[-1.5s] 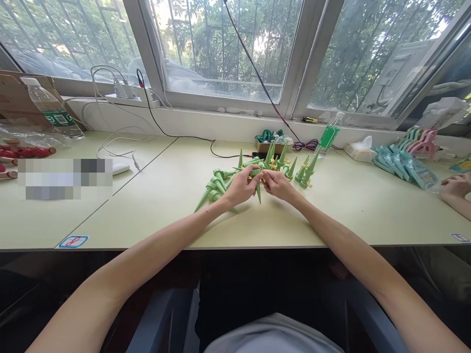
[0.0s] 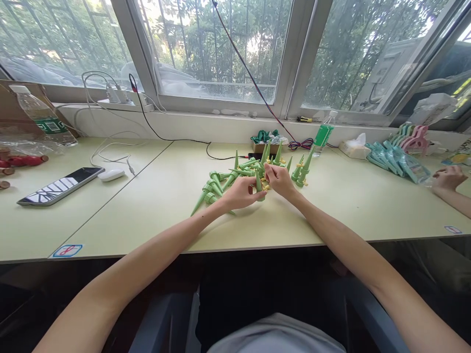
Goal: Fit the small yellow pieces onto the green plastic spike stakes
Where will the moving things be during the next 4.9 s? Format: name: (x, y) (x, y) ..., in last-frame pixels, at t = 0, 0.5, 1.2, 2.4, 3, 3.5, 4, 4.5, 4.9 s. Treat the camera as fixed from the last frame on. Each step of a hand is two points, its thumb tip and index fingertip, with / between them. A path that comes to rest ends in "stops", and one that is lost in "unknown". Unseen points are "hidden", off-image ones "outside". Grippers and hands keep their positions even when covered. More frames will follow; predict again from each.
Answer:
green plastic spike stake: (258, 182) (253, 184) (252, 190) (253, 184) (252, 182) (251, 181) (251, 187) stops
left hand: (267, 193)/(260, 194) (257, 193)/(249, 194) (260, 170)/(251, 178) (263, 182)/(255, 183) (254, 189)/(247, 190) (255, 189)/(249, 188) (255, 174)/(249, 178) (254, 174)/(250, 178) (255, 179)/(251, 176)
right hand: (264, 163)/(270, 179) (259, 169)/(269, 181) (258, 186)/(264, 190) (261, 189)/(265, 194) (262, 185)/(260, 189) (265, 179)/(263, 181) (264, 186)/(265, 186) (271, 170)/(270, 173) (274, 170)/(273, 173)

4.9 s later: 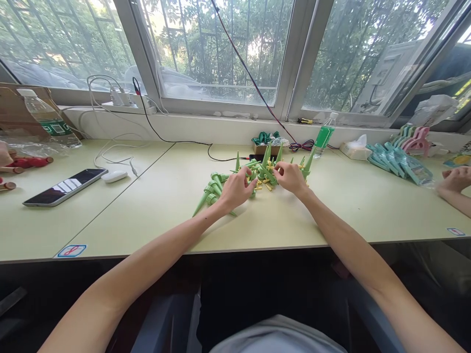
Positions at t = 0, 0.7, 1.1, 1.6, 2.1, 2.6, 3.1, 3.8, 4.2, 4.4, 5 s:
green spike stake with yellow pieces: hidden (274, 177) (273, 175) (278, 161) (264, 173) stops
left hand: (256, 180)/(253, 177) (252, 176)/(247, 183) (243, 161)/(240, 173) (256, 181)/(248, 187) (256, 181)/(250, 186) (257, 181)/(252, 185) (257, 181)/(251, 186) (256, 179)/(253, 181) (256, 178)/(253, 180) (257, 177)/(253, 179) (256, 173)/(252, 175)
right hand: (275, 171)/(274, 174) (269, 182)/(269, 181) (268, 179)/(272, 179) (272, 165)/(280, 168) (264, 181)/(269, 183) (281, 175)/(278, 177) (278, 180)/(274, 177) (276, 178)/(274, 178) stops

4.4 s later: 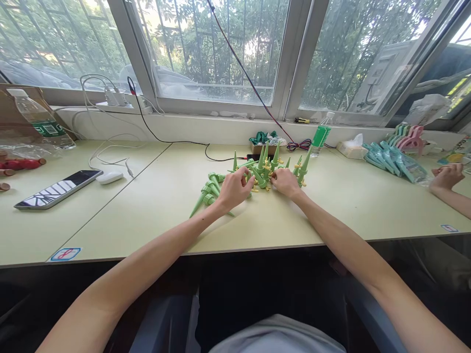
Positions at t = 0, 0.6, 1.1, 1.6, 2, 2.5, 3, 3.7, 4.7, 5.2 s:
small yellow plastic piece: (272, 176) (270, 176) (266, 179) (260, 177) (259, 178) (257, 180) (256, 181) (255, 180) hidden hidden
left hand: (254, 178)/(251, 179) (254, 173)/(249, 175) (254, 176)/(252, 177) (254, 183)/(257, 178) (254, 186)/(260, 179) (254, 185)/(259, 181) (254, 184)/(259, 183) (253, 185)/(257, 186) (254, 185)/(256, 189) (254, 186)/(253, 192)
right hand: (273, 178)/(272, 181) (272, 178)/(271, 182) (268, 180)/(270, 184) (259, 177)/(265, 182) (258, 181)/(263, 184) (257, 184)/(263, 186) (257, 185)/(262, 187) stops

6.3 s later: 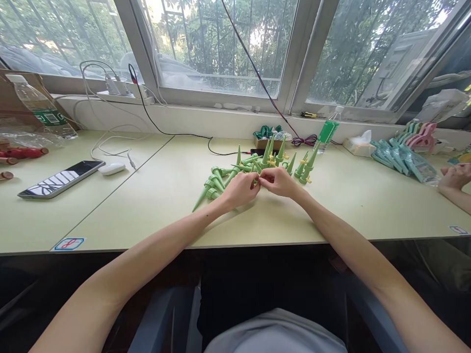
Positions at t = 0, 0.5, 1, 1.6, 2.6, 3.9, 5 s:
left hand: (257, 184)/(254, 190) (257, 185)/(255, 190) (258, 185)/(255, 190) (257, 185)/(255, 190) (257, 184)/(256, 188) (259, 185)/(255, 184) (260, 187)/(260, 180)

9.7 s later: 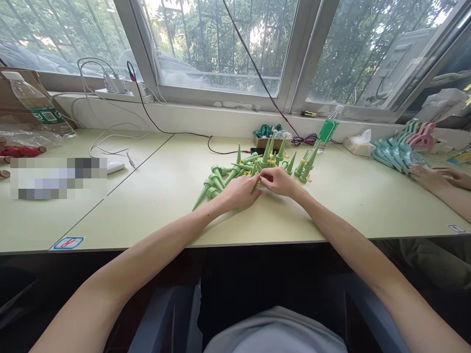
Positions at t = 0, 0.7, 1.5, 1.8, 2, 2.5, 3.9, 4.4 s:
green plastic spike stake: (256, 183) (255, 181) (252, 180) (252, 179) (250, 178) (250, 176) stops
left hand: (260, 190)/(256, 186) (256, 187)/(255, 183) (257, 182)/(252, 184) (260, 180)/(252, 184) (260, 176)/(252, 182) (259, 175)/(252, 180) (258, 175)/(256, 171) (257, 175)/(256, 170)
right hand: (261, 180)/(263, 184) (263, 176)/(264, 181) (265, 173)/(264, 178) (261, 175)/(261, 179) (261, 174)/(260, 178) (259, 170)/(261, 177) stops

